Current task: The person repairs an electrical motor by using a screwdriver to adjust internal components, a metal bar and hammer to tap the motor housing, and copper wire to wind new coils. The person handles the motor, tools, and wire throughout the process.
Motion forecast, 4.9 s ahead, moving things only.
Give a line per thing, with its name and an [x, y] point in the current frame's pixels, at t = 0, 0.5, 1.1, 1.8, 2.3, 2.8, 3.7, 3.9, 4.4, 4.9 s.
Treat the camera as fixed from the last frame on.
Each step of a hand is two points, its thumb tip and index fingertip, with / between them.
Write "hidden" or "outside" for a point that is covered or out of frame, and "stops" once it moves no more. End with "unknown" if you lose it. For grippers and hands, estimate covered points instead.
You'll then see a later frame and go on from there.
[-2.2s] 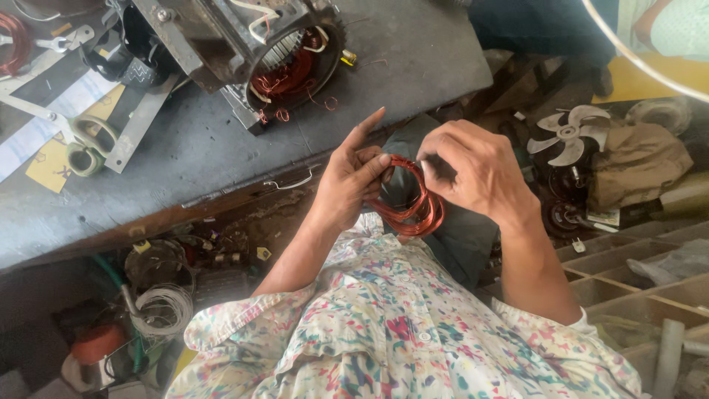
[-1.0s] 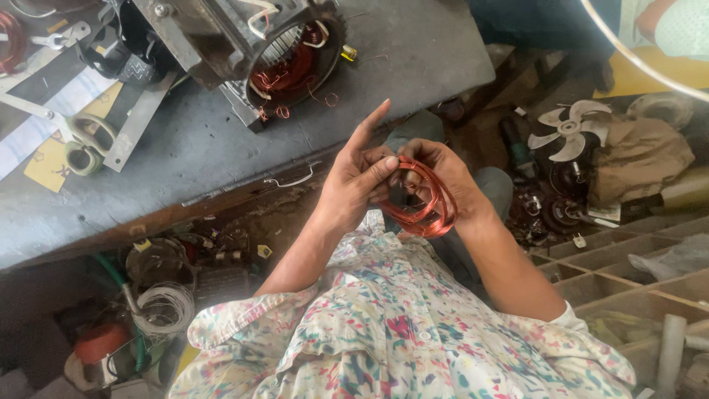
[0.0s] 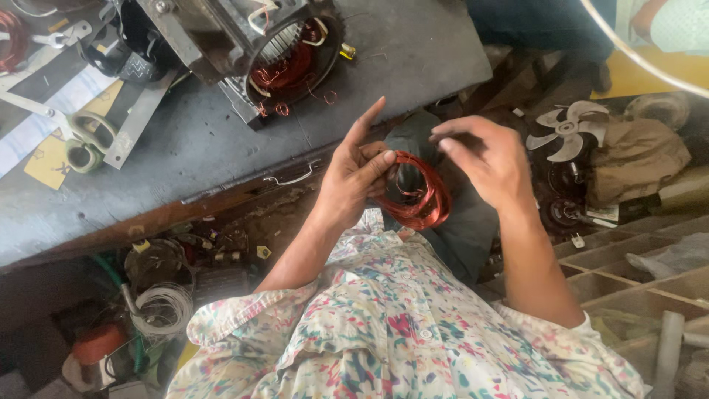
copper wire coil: [415, 193] [419, 200] [415, 196] [419, 198] [419, 204] [415, 204] [421, 149] [420, 142] [405, 115] [379, 81]
left hand: [393, 156]/[381, 103] [398, 161]/[385, 104] [397, 160]/[381, 104] [404, 164]/[391, 101] [411, 177]/[401, 104] [414, 189]/[405, 107] [445, 131]/[494, 23] [445, 119]/[505, 22] [449, 102]/[518, 19] [418, 85]/[485, 44]
right hand: [437, 151]/[434, 139] [409, 174]/[409, 160] [429, 157]/[429, 146] [428, 166]/[417, 154] [422, 158]/[422, 150] [426, 166]/[423, 148] [466, 109]/[467, 84] [467, 115]/[473, 78] [488, 74]/[490, 67] [469, 82]/[468, 71]

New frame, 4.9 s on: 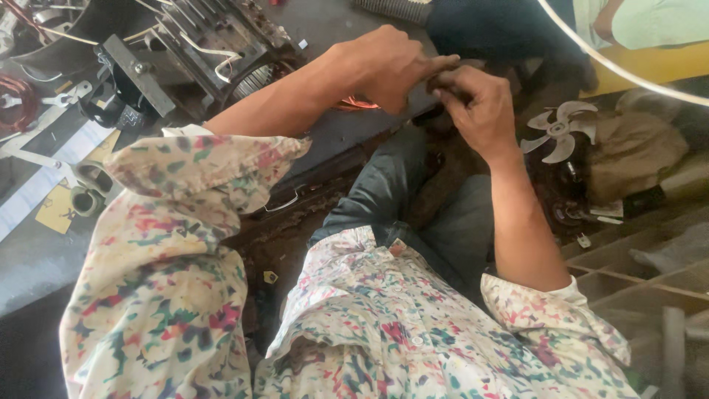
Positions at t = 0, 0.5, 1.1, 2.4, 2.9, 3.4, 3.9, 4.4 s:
copper wire coil: [358, 95] [357, 71] stops
left hand: [394, 96]/[451, 52] [419, 100]/[450, 46] [422, 95]/[441, 21] [419, 98]/[439, 11] stops
right hand: [438, 89]/[436, 80] [443, 98]/[438, 91] [472, 123]/[479, 111] [439, 134]/[456, 109] [435, 123]/[436, 114] [445, 131]/[447, 123] [428, 137]/[433, 123] [413, 131]/[431, 114]

